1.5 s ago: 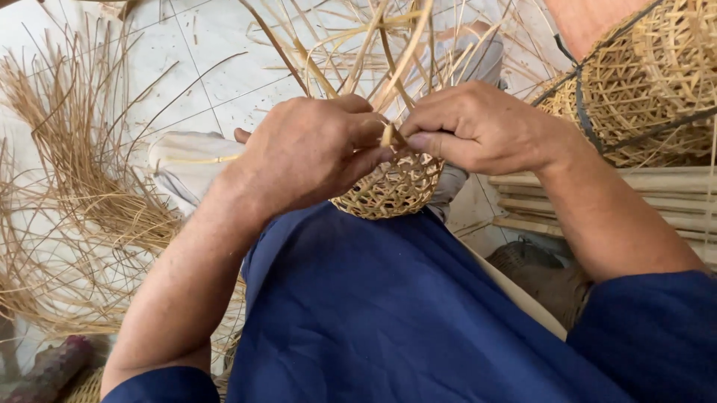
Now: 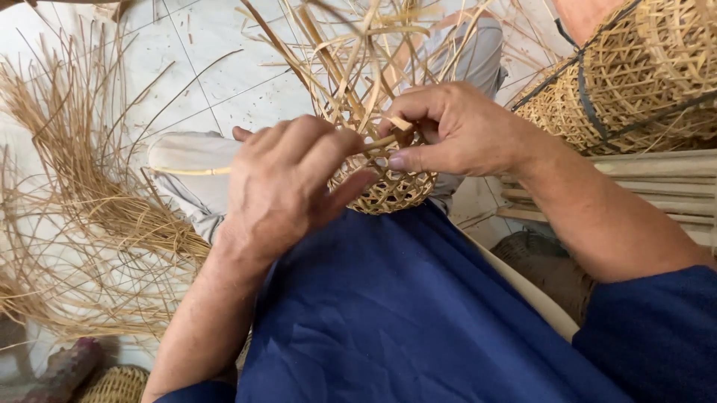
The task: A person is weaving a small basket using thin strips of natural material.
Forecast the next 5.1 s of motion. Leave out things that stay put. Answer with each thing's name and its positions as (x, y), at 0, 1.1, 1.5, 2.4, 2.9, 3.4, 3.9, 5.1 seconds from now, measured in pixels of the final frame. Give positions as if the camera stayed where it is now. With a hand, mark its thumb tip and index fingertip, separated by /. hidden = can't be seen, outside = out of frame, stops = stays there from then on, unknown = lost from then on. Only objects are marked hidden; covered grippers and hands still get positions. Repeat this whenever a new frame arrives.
left hand: (379, 170)/(356, 138) (372, 132)/(334, 121) (362, 226)/(336, 217) (342, 134)/(348, 120) (357, 142)/(352, 136) (355, 159)/(364, 136) (366, 167)/(359, 140) (356, 138)/(368, 135)
right hand: (386, 169)/(382, 149) (377, 154)/(375, 145) (381, 156)/(372, 155) (374, 144)/(360, 145) (374, 150)/(355, 150) (377, 153)/(370, 153) (374, 149)/(361, 146) (388, 161)/(395, 143)

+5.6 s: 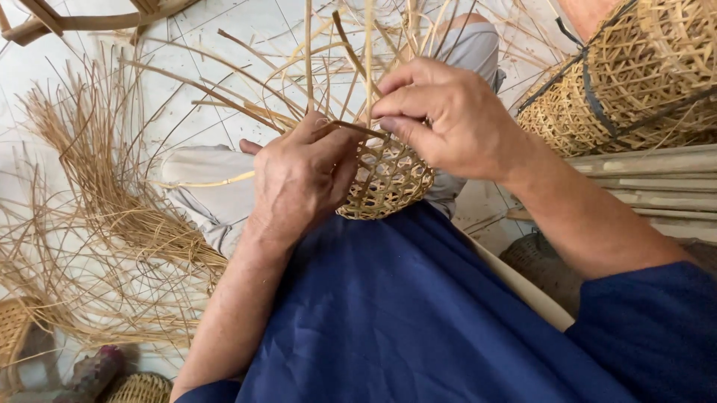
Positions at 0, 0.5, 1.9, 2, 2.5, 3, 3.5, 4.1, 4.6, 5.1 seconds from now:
left hand: (353, 147)/(365, 137) (359, 146)/(360, 142) (357, 146)/(347, 146) (357, 142)/(351, 143) (358, 148)/(355, 151) (362, 144)/(362, 145) (373, 145)/(372, 140) (339, 176)/(366, 143) (349, 139)/(335, 147) (348, 161)/(327, 161)
right hand: (382, 124)/(374, 115) (367, 139)/(358, 133) (376, 181)/(363, 129) (377, 178)/(377, 133) (385, 164)/(385, 140) (388, 168)/(385, 138) (390, 145)/(386, 142) (381, 139)/(377, 147) (384, 143)/(387, 147) (372, 148)/(376, 148)

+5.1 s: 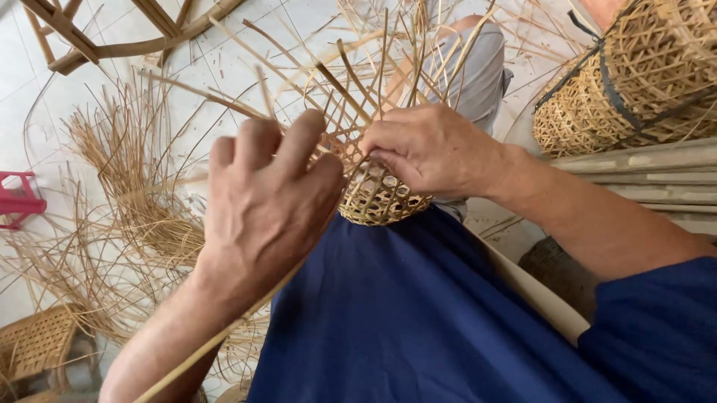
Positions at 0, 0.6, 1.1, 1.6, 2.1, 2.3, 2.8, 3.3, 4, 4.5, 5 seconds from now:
small unfinished woven basket: (379, 177) (375, 175) (381, 174) (392, 175) (388, 172) (393, 173) (388, 177) (389, 176) (388, 181) (380, 176) (384, 174)
left hand: (340, 170)/(319, 171) (325, 242)/(326, 232) (344, 131)/(300, 113) (380, 142)/(375, 133) (378, 134)/(361, 134) (397, 131)/(393, 133) (389, 146)/(389, 140) (379, 141)/(385, 137) (379, 155)/(396, 153) (372, 144)/(379, 136) (371, 145)/(378, 138)
right hand: (367, 156)/(371, 156) (381, 150)/(372, 153) (384, 169)/(389, 165) (407, 162)/(414, 160) (400, 136)/(416, 134) (422, 141)/(435, 144) (416, 162)/(431, 150) (413, 134)/(417, 142) (409, 130)/(427, 159) (401, 134)/(386, 134) (415, 134)/(409, 127)

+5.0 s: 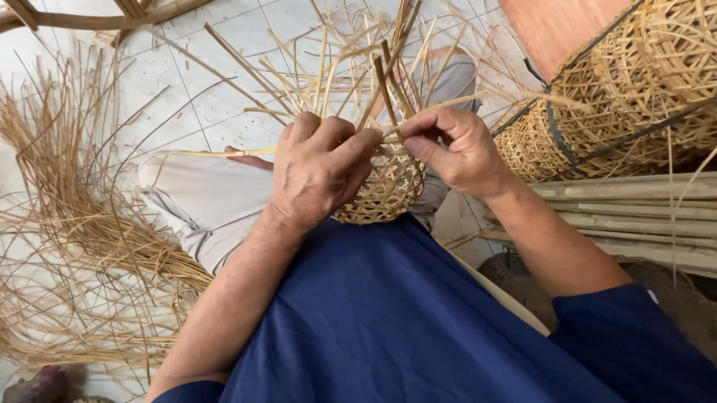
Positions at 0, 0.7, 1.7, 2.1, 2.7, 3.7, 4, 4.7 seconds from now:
small unfinished woven basket: (375, 177) (387, 157) (373, 175) (374, 176) (376, 177) (376, 172) (366, 170) (359, 177)
left hand: (368, 148)/(376, 141) (406, 192)/(412, 179) (381, 138)/(387, 134) (378, 138)/(386, 135) (376, 142)/(374, 129) (368, 162)/(361, 158) (311, 158)/(316, 133) (373, 124)/(373, 119)
right hand: (406, 143)/(401, 136) (448, 158)/(440, 165) (411, 135)/(393, 121) (414, 134)/(393, 137) (402, 155)/(400, 143) (402, 140)/(397, 146) (383, 142)/(383, 157) (373, 150)/(373, 154)

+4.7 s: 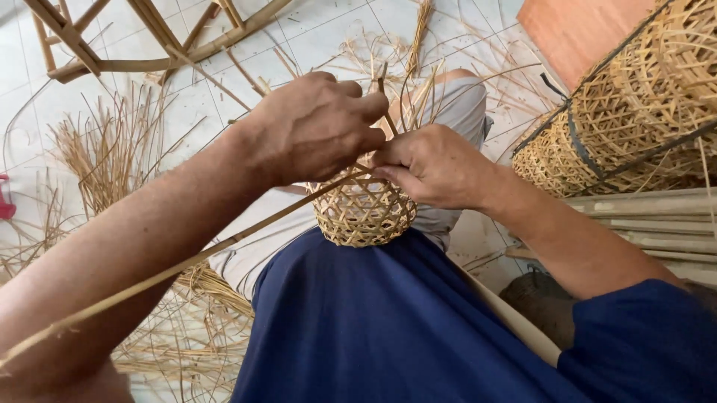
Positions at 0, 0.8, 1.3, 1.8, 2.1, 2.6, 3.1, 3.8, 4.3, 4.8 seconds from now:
left hand: (373, 149)/(374, 145) (350, 150)/(334, 152) (357, 192)/(349, 167) (283, 209)/(271, 229) (243, 198)/(242, 226) (283, 259)/(272, 269) (367, 189)/(365, 155) (369, 168)/(383, 163) (370, 178)/(374, 168) (359, 174)/(366, 179)
right hand: (376, 173)/(377, 177) (373, 175)/(375, 174) (380, 167)/(393, 172) (379, 171)/(379, 177) (383, 169)/(377, 178) (388, 168)/(384, 174) (391, 173)/(393, 181) (392, 182)/(402, 185) (386, 181)/(389, 182) (386, 178)/(389, 180)

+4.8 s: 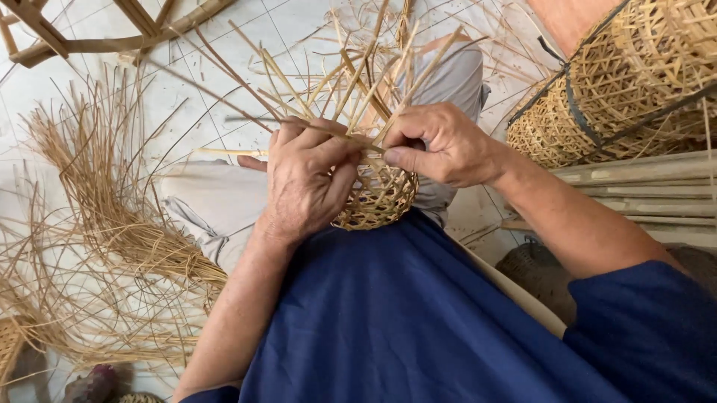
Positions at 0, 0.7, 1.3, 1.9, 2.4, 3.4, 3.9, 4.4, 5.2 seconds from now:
small unfinished woven basket: (371, 181) (368, 178) (363, 180) (360, 179) (359, 179) (371, 181) (364, 181) (364, 179) (357, 179)
left hand: (356, 151)/(363, 156) (360, 144)/(364, 141) (368, 142)/(372, 141) (356, 144)/(360, 143) (354, 148)/(358, 139) (362, 153)/(348, 148) (349, 150)/(343, 139) (356, 151)/(355, 142) (352, 149)/(345, 139)
right hand: (383, 154)/(387, 157) (412, 130)/(381, 125) (366, 136)/(345, 109) (368, 129)/(372, 123) (363, 121)/(362, 106) (389, 139)/(377, 140) (386, 171)/(369, 140) (369, 146)/(369, 153) (365, 140)/(380, 149)

